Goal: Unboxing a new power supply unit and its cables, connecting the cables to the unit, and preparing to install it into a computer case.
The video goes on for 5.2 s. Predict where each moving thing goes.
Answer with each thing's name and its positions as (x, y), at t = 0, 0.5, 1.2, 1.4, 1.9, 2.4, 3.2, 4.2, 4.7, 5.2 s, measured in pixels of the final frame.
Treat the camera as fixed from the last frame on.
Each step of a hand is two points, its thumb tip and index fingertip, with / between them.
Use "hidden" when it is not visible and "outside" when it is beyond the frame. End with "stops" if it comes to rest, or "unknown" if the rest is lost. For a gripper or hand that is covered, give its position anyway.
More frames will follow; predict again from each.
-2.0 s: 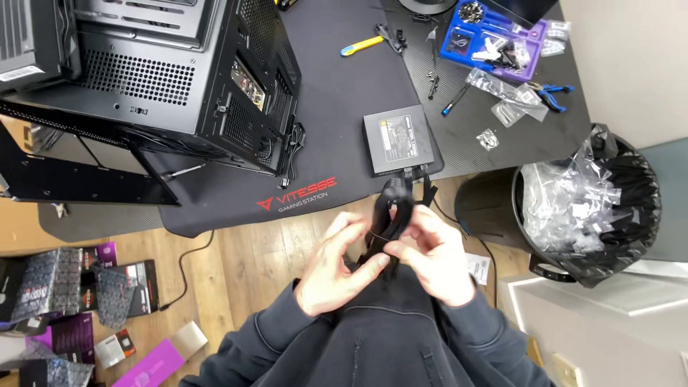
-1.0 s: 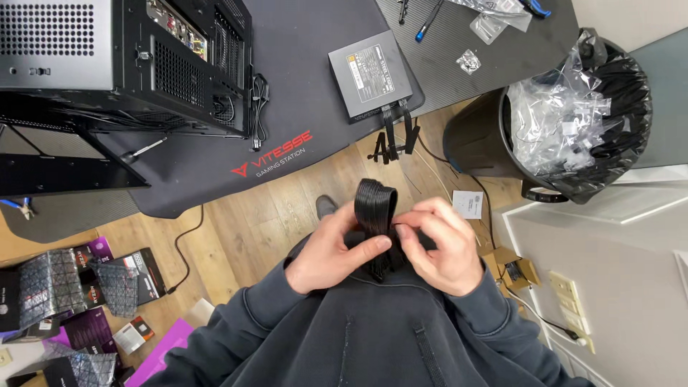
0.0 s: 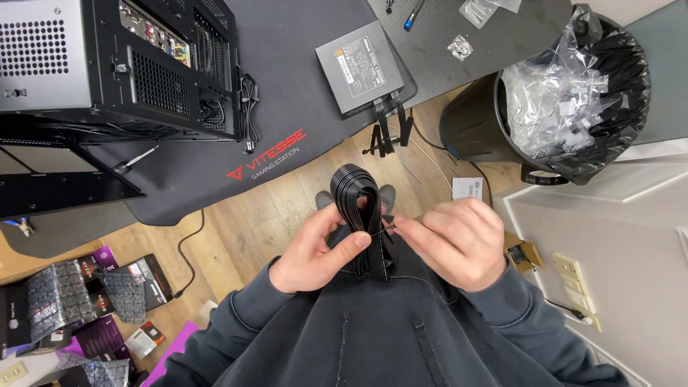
wide black ribbon power cable: (362, 218) (371, 227) (412, 240) (381, 211) (404, 249) (370, 209) (366, 170) (363, 192) (333, 221) (313, 211)
left hand: (369, 234)/(375, 203) (368, 240)/(380, 224) (345, 186)/(341, 173) (383, 195)/(398, 227) (384, 217)/(396, 209) (370, 213)/(369, 168) (366, 195)/(355, 189) (279, 182)/(286, 183) (125, 239)/(164, 245) (324, 223)/(303, 190)
right hand: (402, 221)/(402, 223) (398, 223)/(407, 244) (415, 207)/(418, 231) (398, 205)/(403, 224) (416, 208)/(429, 230) (562, 188)/(541, 212) (374, 174)/(377, 129) (459, 169)/(453, 175) (524, 168)/(524, 188) (298, 207)/(298, 203)

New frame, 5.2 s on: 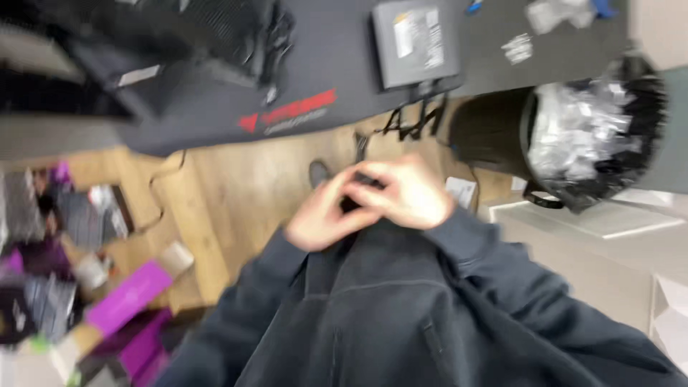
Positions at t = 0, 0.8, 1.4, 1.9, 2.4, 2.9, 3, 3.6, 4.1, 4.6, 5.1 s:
black power supply unit: (414, 45) (414, 45) (420, 57) (421, 58) (421, 58) (421, 58) (421, 59) (418, 59) (420, 58) stops
wide black ribbon power cable: (360, 188) (410, 140) (400, 125) (396, 119) (397, 118) (398, 114) (398, 112) (397, 111) (395, 113) (406, 117) (406, 115)
left hand: (365, 202)/(348, 161) (411, 133)/(416, 144) (411, 113)/(411, 132) (407, 106)/(406, 126) (410, 106)/(412, 122) (410, 102)/(413, 119) (411, 102)/(413, 116) (411, 100)/(413, 118) (409, 101)/(409, 116) (394, 105)/(399, 101) (394, 99)/(398, 111)
right hand: (352, 182)/(351, 176) (443, 65)/(432, 43) (390, 82)/(385, 80) stops

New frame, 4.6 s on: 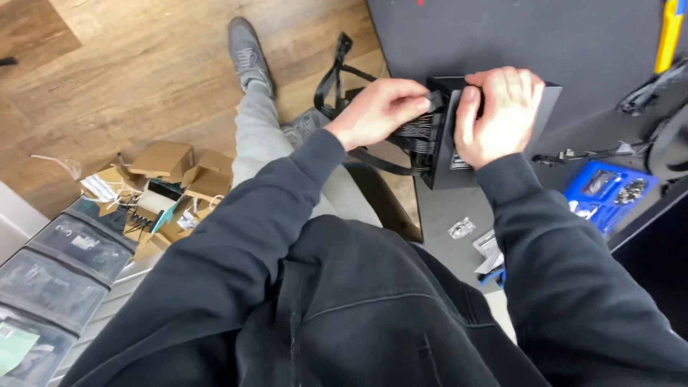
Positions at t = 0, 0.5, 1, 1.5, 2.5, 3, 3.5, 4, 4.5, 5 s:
black power supply unit: (489, 130) (491, 128) (493, 125) (492, 125) (493, 124) (496, 122) (500, 133) (508, 149) (554, 114) (554, 114)
wide black ribbon power cable: (415, 127) (419, 125) (419, 126) (418, 126) (418, 124) (423, 122) (418, 141) (439, 110) stops
left hand: (431, 102)/(432, 109) (436, 101)/(417, 111) (436, 100)/(413, 110) (434, 102)/(409, 111) (442, 104)/(423, 111) (449, 105)/(417, 109) (435, 110)/(404, 109) (257, 99)/(261, 91) outside (369, 138)/(391, 118)
right hand: (471, 91)/(470, 88) (476, 90)/(474, 85) (474, 90)/(475, 85) (475, 91)/(474, 85) (474, 91)/(475, 84) (474, 90)/(477, 88) (473, 92)/(478, 87) (469, 157)/(519, 130) (479, 175)/(516, 152) (424, 284)/(488, 243)

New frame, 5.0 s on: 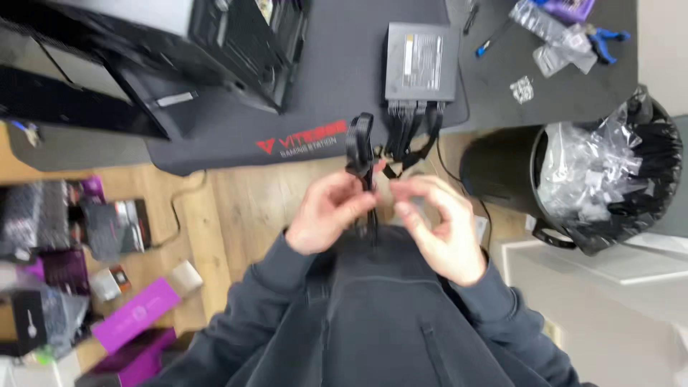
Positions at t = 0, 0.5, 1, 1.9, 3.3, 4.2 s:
thin black power cable: (363, 167) (320, 275) (284, 304) (327, 318) (370, 284) (338, 257)
black twist tie: hidden hidden (339, 292) (352, 307) hidden hidden
left hand: (377, 201)/(375, 192) (331, 267)/(327, 251) (323, 290)/(326, 264) (343, 308)/(337, 292) (348, 294)/(373, 290) (337, 256)/(345, 249)
right hand: (400, 205)/(396, 188) (329, 282)/(336, 264) (354, 288)/(347, 291) (359, 304)/(357, 307) (384, 263)/(382, 273) (670, 210)/outside

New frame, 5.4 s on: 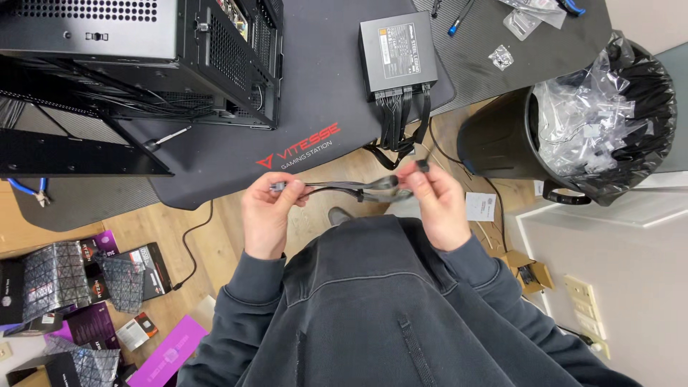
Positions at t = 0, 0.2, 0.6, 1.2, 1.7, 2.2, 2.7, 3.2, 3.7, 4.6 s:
black power supply unit: (398, 53) (398, 53) (398, 53) (398, 53) (398, 53) (395, 53) (379, 57) (377, 56) (374, 57) (397, 53)
wide black ribbon power cable: (390, 123) (390, 123) (390, 123) (390, 123) (390, 123) (430, 143) (429, 104) (425, 103) (423, 99) (401, 118)
thin black power cable: (355, 190) (381, 187) (361, 207) (277, 200) (259, 257) (366, 195) (364, 173) (352, 174) (360, 177) (356, 180)
bunch of black power leads: (414, 138) (414, 138) (414, 138) (414, 138) (414, 138) (390, 153) (429, 128) hidden hidden hidden
left hand: (302, 180)/(299, 177) (248, 183)/(250, 184) (198, 238)/(196, 241) (214, 252)/(217, 242) (307, 224)/(304, 213) (361, 206)/(357, 202) (377, 115)/(392, 126) (377, 79)/(399, 84) (375, 79)/(398, 84) (376, 87)/(388, 93)
right hand: (410, 175)/(397, 172) (463, 160)/(452, 157) (493, 151)/(486, 147) (392, 188)/(398, 177) (388, 142)/(417, 120) (413, 111)/(416, 107) (412, 78)/(404, 71) (404, 84)/(396, 81) (403, 80)/(395, 79) (392, 113)/(395, 122)

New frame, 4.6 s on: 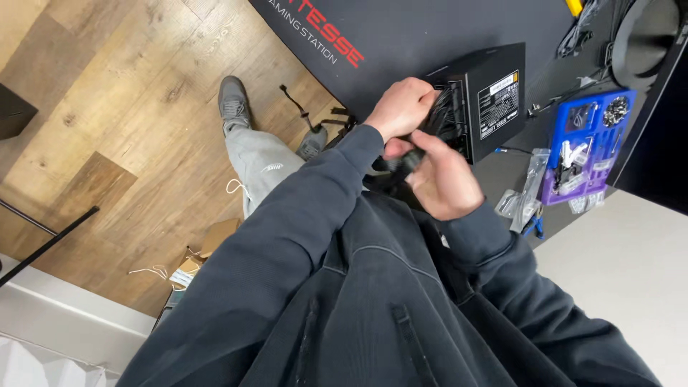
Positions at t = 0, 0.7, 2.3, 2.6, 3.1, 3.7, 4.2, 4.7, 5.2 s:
black power supply unit: (478, 102) (471, 116) outside outside outside hidden outside hidden (40, 188)
thin black power cable: (304, 115) (334, 123) hidden hidden hidden hidden hidden hidden hidden
left hand: (431, 93)/(426, 111) (412, 116)/(415, 123) (74, 296)/(60, 264) (138, 196)/(195, 108) outside/(51, 4) unknown
right hand: (415, 136)/(403, 144) (496, 74)/(506, 76) outside outside unknown

